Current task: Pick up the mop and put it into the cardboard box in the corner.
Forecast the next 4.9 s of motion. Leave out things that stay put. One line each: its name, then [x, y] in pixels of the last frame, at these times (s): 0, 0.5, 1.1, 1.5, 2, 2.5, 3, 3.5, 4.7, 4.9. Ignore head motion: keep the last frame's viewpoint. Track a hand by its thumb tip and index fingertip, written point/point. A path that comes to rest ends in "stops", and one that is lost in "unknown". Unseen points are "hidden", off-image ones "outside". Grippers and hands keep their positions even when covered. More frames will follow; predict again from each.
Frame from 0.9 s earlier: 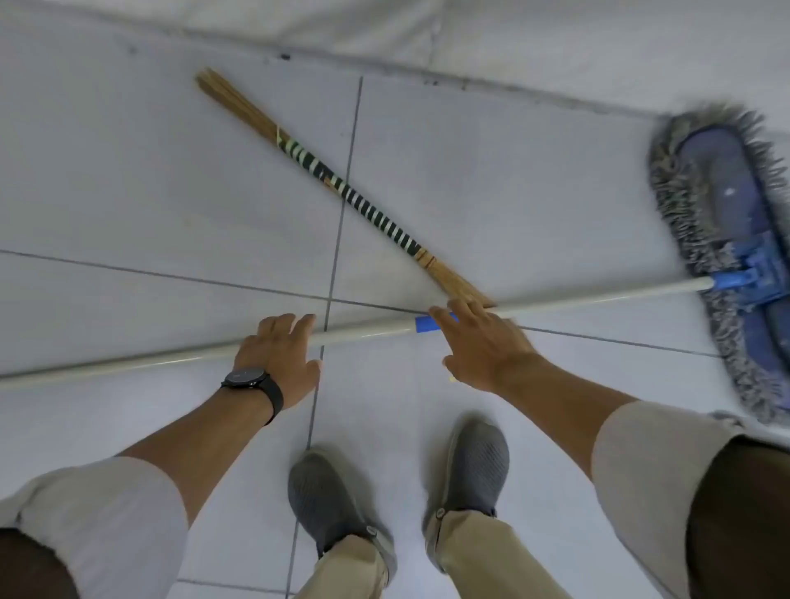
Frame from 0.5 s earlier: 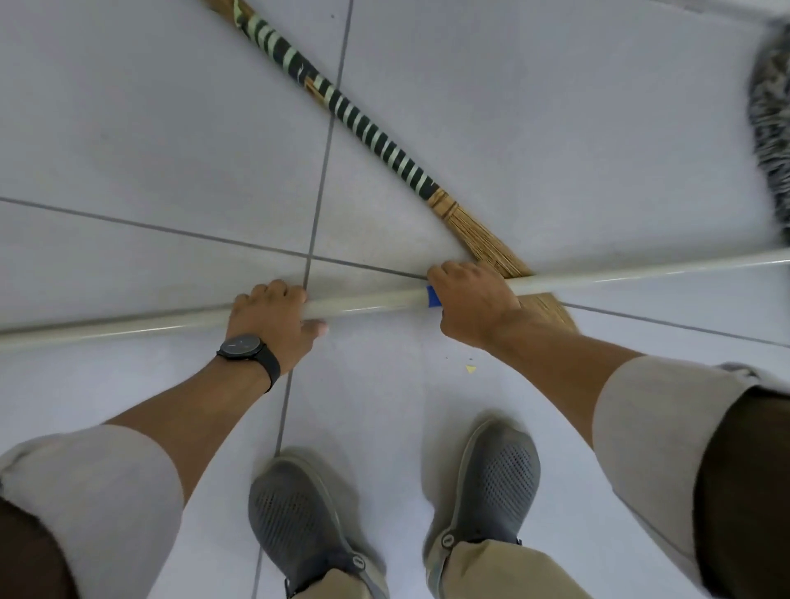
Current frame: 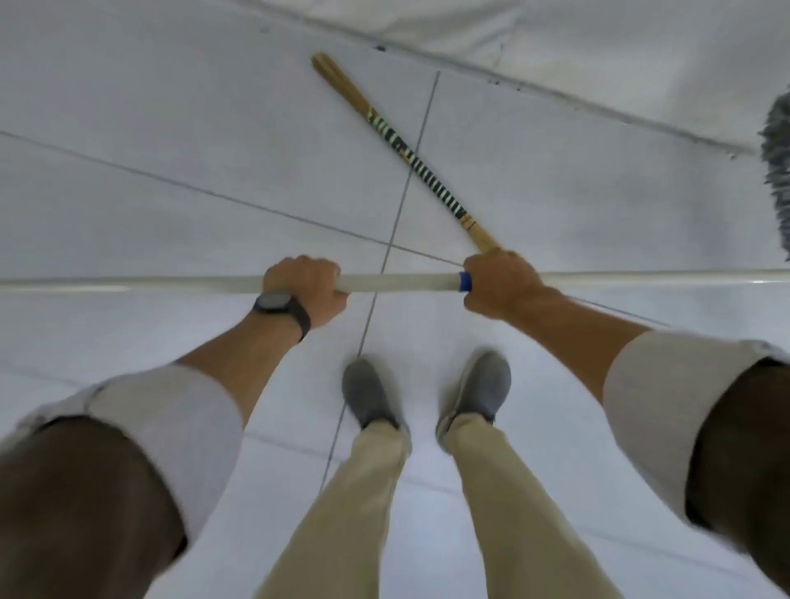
blue flat mop with white handle: [465, 282] outside outside hidden hidden hidden outside outside outside outside

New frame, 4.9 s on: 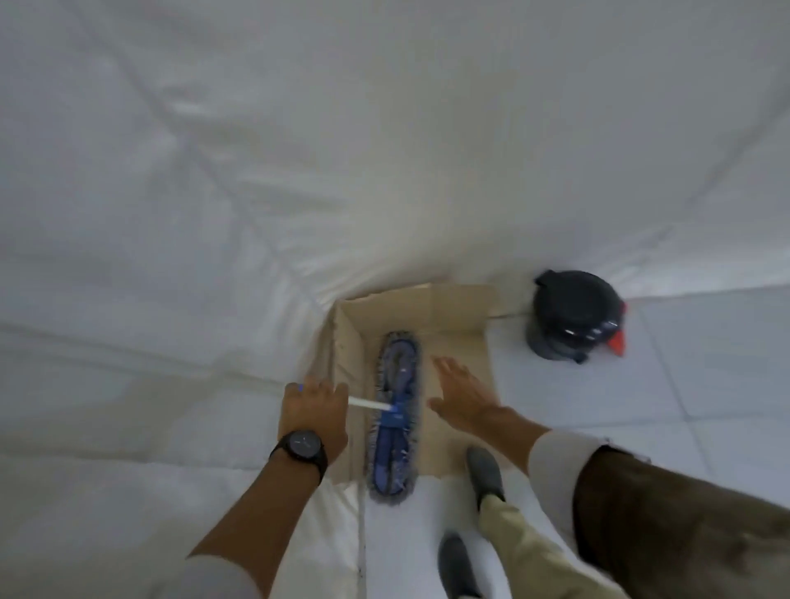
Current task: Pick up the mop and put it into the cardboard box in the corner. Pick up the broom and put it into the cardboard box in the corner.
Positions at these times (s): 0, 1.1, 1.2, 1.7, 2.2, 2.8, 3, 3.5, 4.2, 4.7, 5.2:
straw broom with striped handle: hidden outside outside outside outside outside outside outside outside outside [463, 465]
left hand: [323, 440]/[330, 424] outside outside outside outside outside outside outside outside outside [474, 525]/[467, 528]
right hand: [427, 402]/[434, 354] outside outside outside outside outside outside outside outside outside [465, 450]/[458, 458]

